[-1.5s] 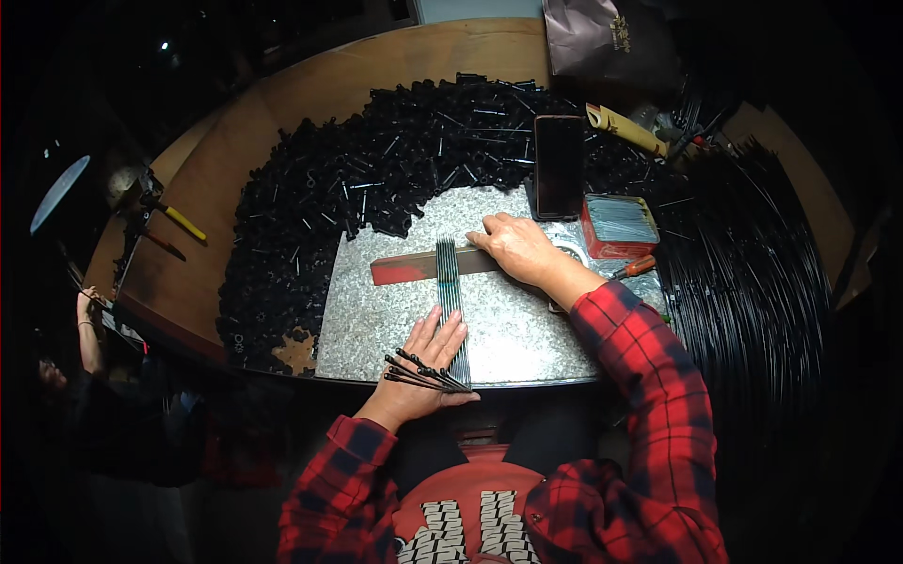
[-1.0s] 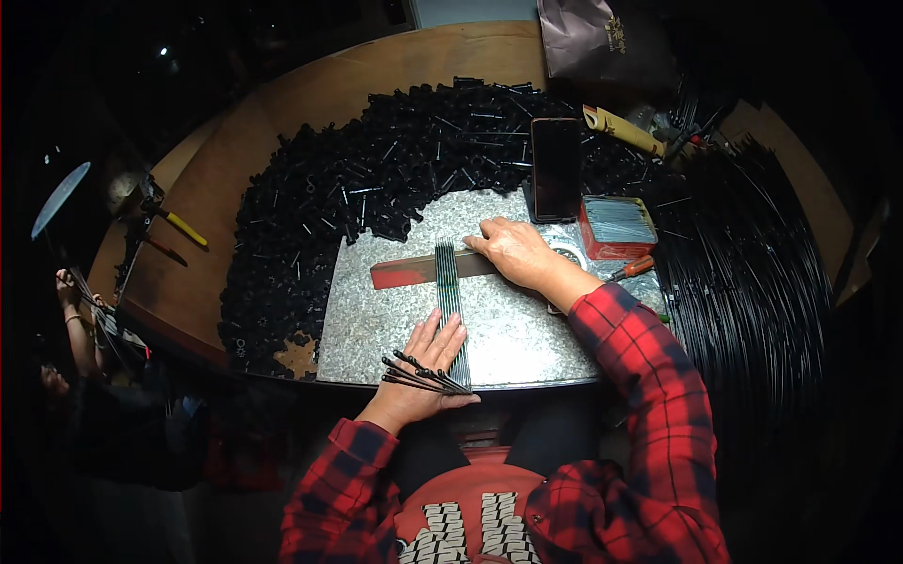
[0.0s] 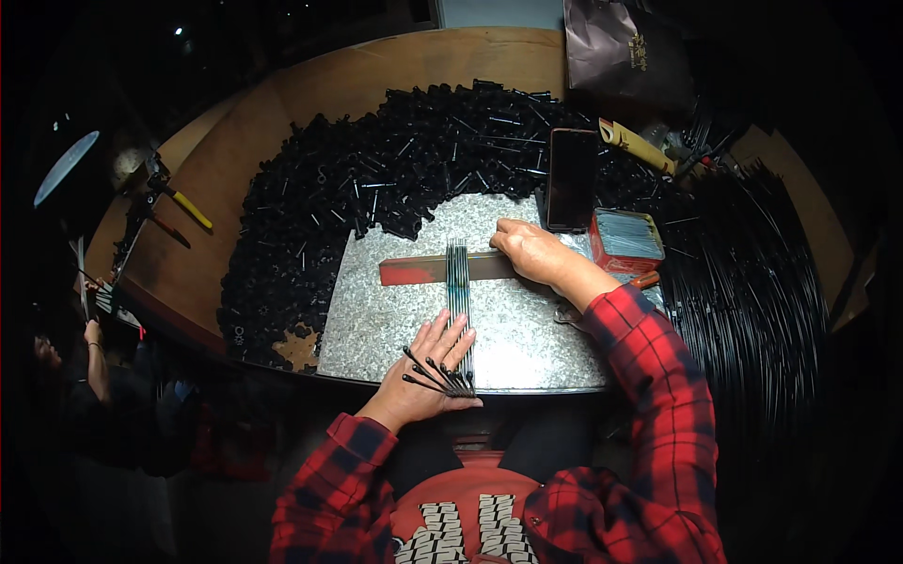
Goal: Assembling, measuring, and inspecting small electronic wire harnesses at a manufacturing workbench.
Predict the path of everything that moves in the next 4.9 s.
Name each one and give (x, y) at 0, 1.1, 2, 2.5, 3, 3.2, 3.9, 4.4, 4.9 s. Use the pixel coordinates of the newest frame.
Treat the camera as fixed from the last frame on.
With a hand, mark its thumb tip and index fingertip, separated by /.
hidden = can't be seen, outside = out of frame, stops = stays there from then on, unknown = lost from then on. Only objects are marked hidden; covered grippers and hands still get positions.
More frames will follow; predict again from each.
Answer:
right hand: (506, 247)/(505, 247) (492, 248)/(495, 247) (649, 232)/(646, 232) (603, 221)/(594, 214) (505, 247)/(497, 242) (504, 246)/(495, 241) (504, 247)/(494, 240) (498, 246)/(482, 235) (484, 245)/(477, 239)

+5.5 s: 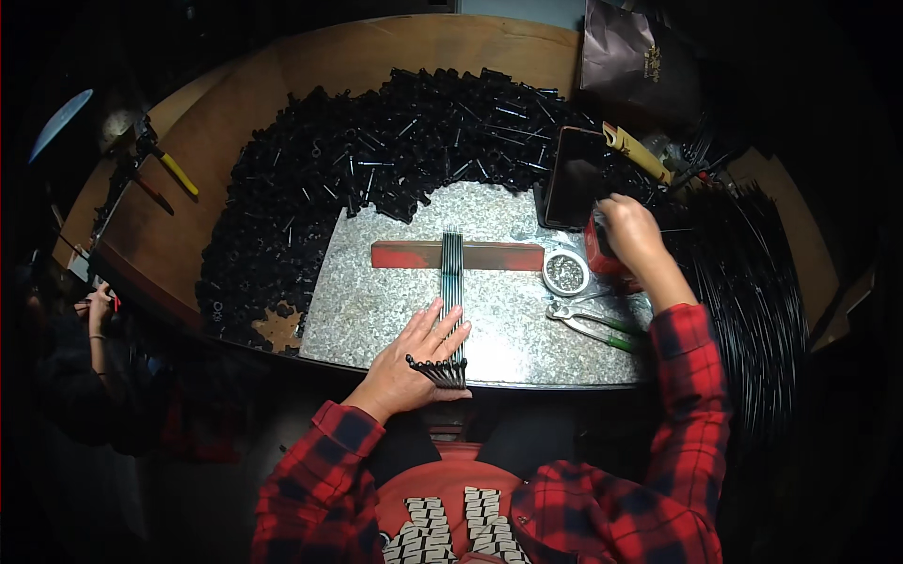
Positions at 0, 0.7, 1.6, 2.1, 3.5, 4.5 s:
bundle of black umbrella ribs: (451, 296) (451, 344) (437, 370) hidden (450, 322) (403, 324)
thin metal wire: hidden hidden (501, 366) (499, 365) (423, 380) (493, 425)
left hand: (465, 394)/(469, 326) (467, 426)/(484, 306) (472, 378)/(487, 358) unknown
right hand: (612, 223)/(604, 214) (635, 248)/(642, 243) (554, 379)/(526, 366) (553, 377)/(526, 364) (483, 391)/(462, 369) (549, 258)/(532, 230)

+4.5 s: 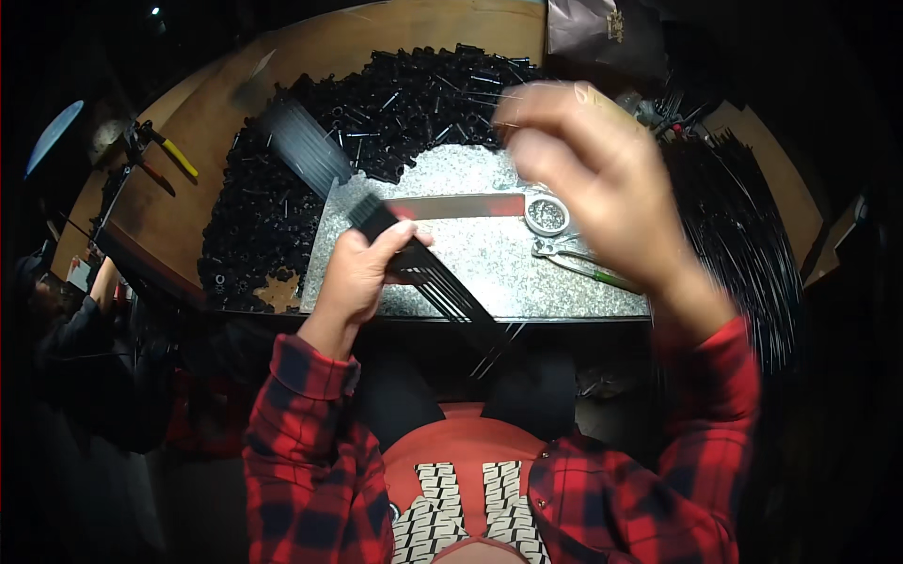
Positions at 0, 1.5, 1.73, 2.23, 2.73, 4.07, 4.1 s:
bundle of black umbrella ribs: (409, 257) (490, 294) (503, 284) (474, 298) stops
left hand: (415, 225)/(424, 227) (494, 273)/(494, 222) (503, 294)/(508, 249) (457, 244)/(454, 202) (355, 162)/(362, 152) (419, 232)/(421, 211) (421, 233)/(424, 213)
right hand: (531, 156)/(516, 139) (461, 348)/(461, 339) (499, 320)/(467, 326) (472, 311)/(466, 316) (474, 311)/(468, 322) (468, 306)/(467, 317) (467, 307)/(467, 318)

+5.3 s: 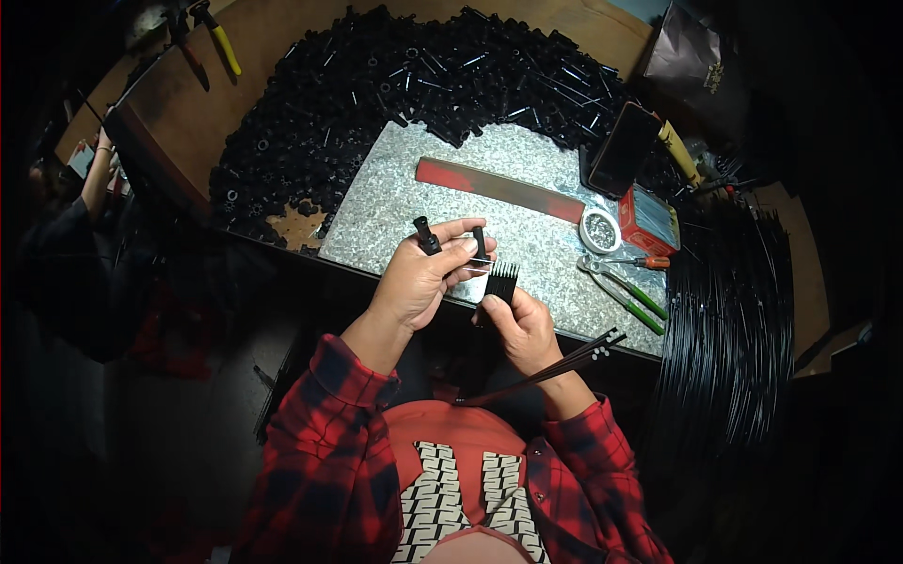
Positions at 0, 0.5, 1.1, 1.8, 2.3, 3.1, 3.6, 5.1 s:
bundle of black umbrella ribs: (498, 289) (494, 289) (514, 280) (501, 286) (496, 294) (491, 296) (485, 302) (479, 293)
slim black plastic runner: (478, 241) (480, 244) (505, 247) (489, 249) (493, 258) (487, 262) (491, 262) hidden
stepped black plastic sleeve: (427, 235) (428, 237) (454, 241) (447, 270) (439, 277) (434, 287) (395, 236) (479, 230)
left hand: (473, 241)/(481, 223) (473, 246)/(479, 227) (491, 252)/(502, 244) (481, 274)/(484, 252) (486, 285)/(497, 266) (473, 278)/(493, 275) (422, 229)/(431, 223) (444, 254)/(471, 247)
right hand: (487, 298)/(480, 306) (487, 299)/(478, 313) (501, 292)/(495, 305) (487, 300)/(488, 305) (490, 298)/(495, 316) (483, 307)/(479, 316) (486, 301)/(485, 314) (479, 297)/(475, 308)

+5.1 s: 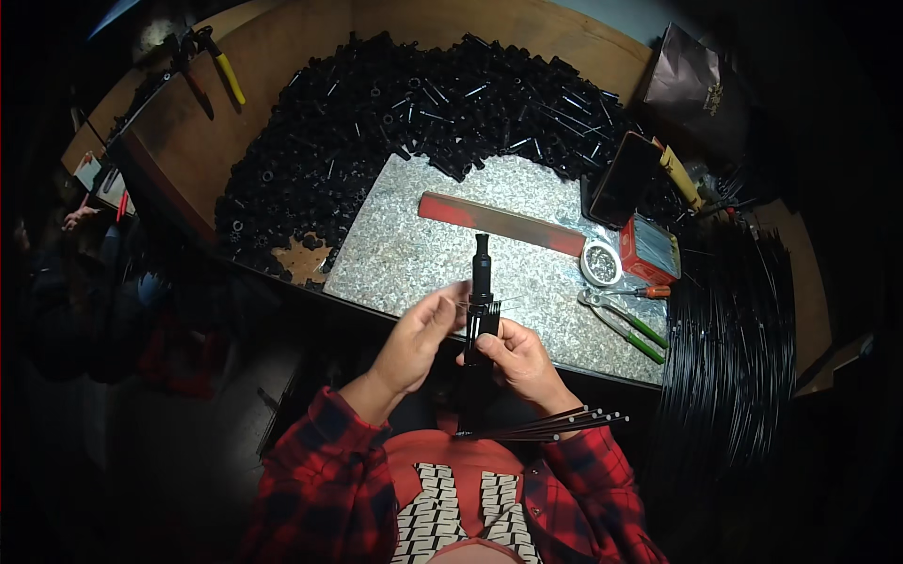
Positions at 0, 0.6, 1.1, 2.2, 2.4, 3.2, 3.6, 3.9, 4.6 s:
bundle of black umbrella ribs: (481, 330) (482, 337) (494, 339) (493, 337) (491, 337) (480, 344) (470, 344) (468, 355) (468, 356)
stepped black plastic sleeve: (481, 268) (486, 268) (502, 271) (502, 273) (501, 271) (490, 275) (479, 272) (468, 269) (461, 274)
left hand: (446, 294)/(473, 285) (471, 308)/(502, 302) (485, 314)/(517, 316) (483, 312)/(510, 316) (482, 309)/(510, 314) (471, 310)/(502, 311) (459, 308)/(491, 303) (449, 306)/(481, 295) (448, 311)/(481, 297)
right hand: (480, 334)/(476, 344) (524, 347)/(523, 346) (490, 276)/(493, 243) (491, 276)/(497, 246) (489, 273)/(496, 244) (492, 323)/(498, 310) (482, 329)/(505, 295) (470, 327)/(472, 340) (473, 330)/(464, 347)

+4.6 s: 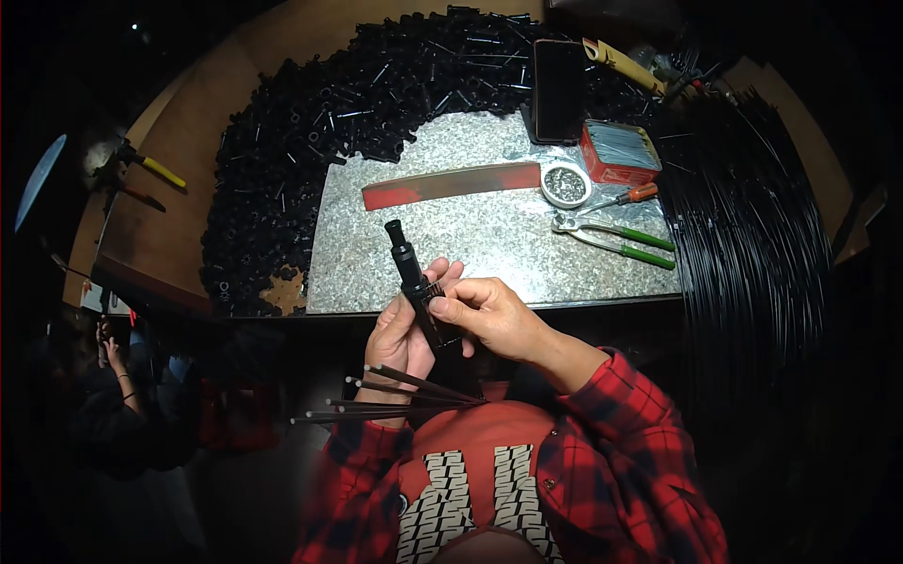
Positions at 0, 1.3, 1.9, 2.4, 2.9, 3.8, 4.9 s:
bundle of black umbrella ribs: (440, 330) (434, 340) (433, 341) (412, 337) (353, 325) (343, 336) (317, 324)
stepped black plastic sleeve: (404, 254) (398, 257) (390, 267) (371, 243) (334, 263) (330, 277) (309, 304)
left hand: (403, 294)/(432, 268) (401, 294)/(424, 263) (402, 298)/(428, 275) (349, 285)/(380, 258) (361, 300)/(350, 287) (347, 312)/(344, 281) (356, 315)/(337, 305)
right hand: (434, 303)/(436, 322) (425, 307)/(432, 325) (427, 315)/(433, 327) (402, 302)/(426, 310) (372, 319)/(395, 314) (372, 329)/(391, 329) (363, 328)/(374, 320)

